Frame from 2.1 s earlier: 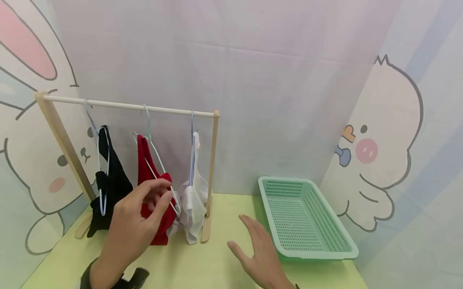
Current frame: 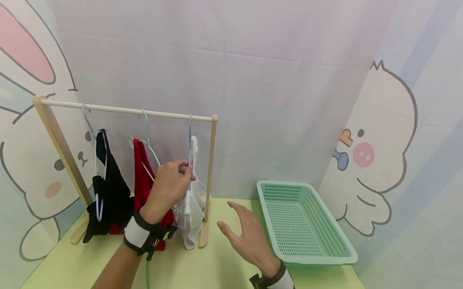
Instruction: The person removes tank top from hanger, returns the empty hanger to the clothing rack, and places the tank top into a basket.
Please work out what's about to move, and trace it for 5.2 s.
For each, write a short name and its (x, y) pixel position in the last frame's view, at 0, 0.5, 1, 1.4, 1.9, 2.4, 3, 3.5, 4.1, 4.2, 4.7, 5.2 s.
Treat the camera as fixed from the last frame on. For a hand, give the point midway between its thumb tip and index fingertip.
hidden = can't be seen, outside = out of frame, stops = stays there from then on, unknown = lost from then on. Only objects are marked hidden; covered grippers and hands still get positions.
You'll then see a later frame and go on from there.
white tank top: (192, 201) (192, 201) (192, 200) (191, 199) (191, 198) (191, 195) (188, 202) (184, 208) (182, 213) (181, 213) (179, 221) (178, 228)
light blue hanger: (190, 165) (191, 164) (189, 163) (188, 162) (186, 161) (186, 159) (181, 168) (177, 175) (172, 181) (171, 183) (168, 191) (166, 201)
left hand: (196, 167) (196, 167) (194, 168) (192, 167) (190, 166) (191, 164) (185, 176) (180, 185) (176, 190) (174, 192) (170, 202) (168, 213)

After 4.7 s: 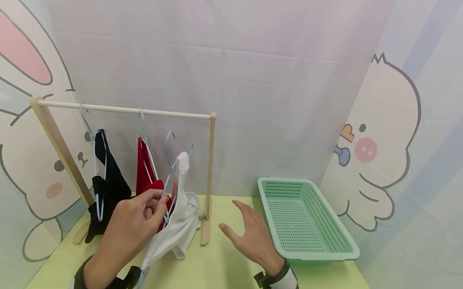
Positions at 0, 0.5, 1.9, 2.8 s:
white tank top: (179, 220) (178, 226) (181, 234) (181, 237)
light blue hanger: (167, 190) (165, 201) (173, 226) (176, 238)
left hand: (170, 201) (168, 212) (172, 242) (175, 257)
right hand: (230, 212) (226, 214) (205, 205) (195, 206)

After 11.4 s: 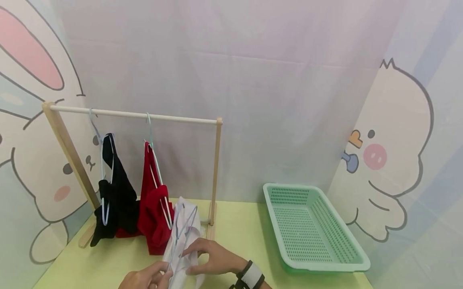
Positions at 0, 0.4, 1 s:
right hand: (189, 262) (185, 279) outside

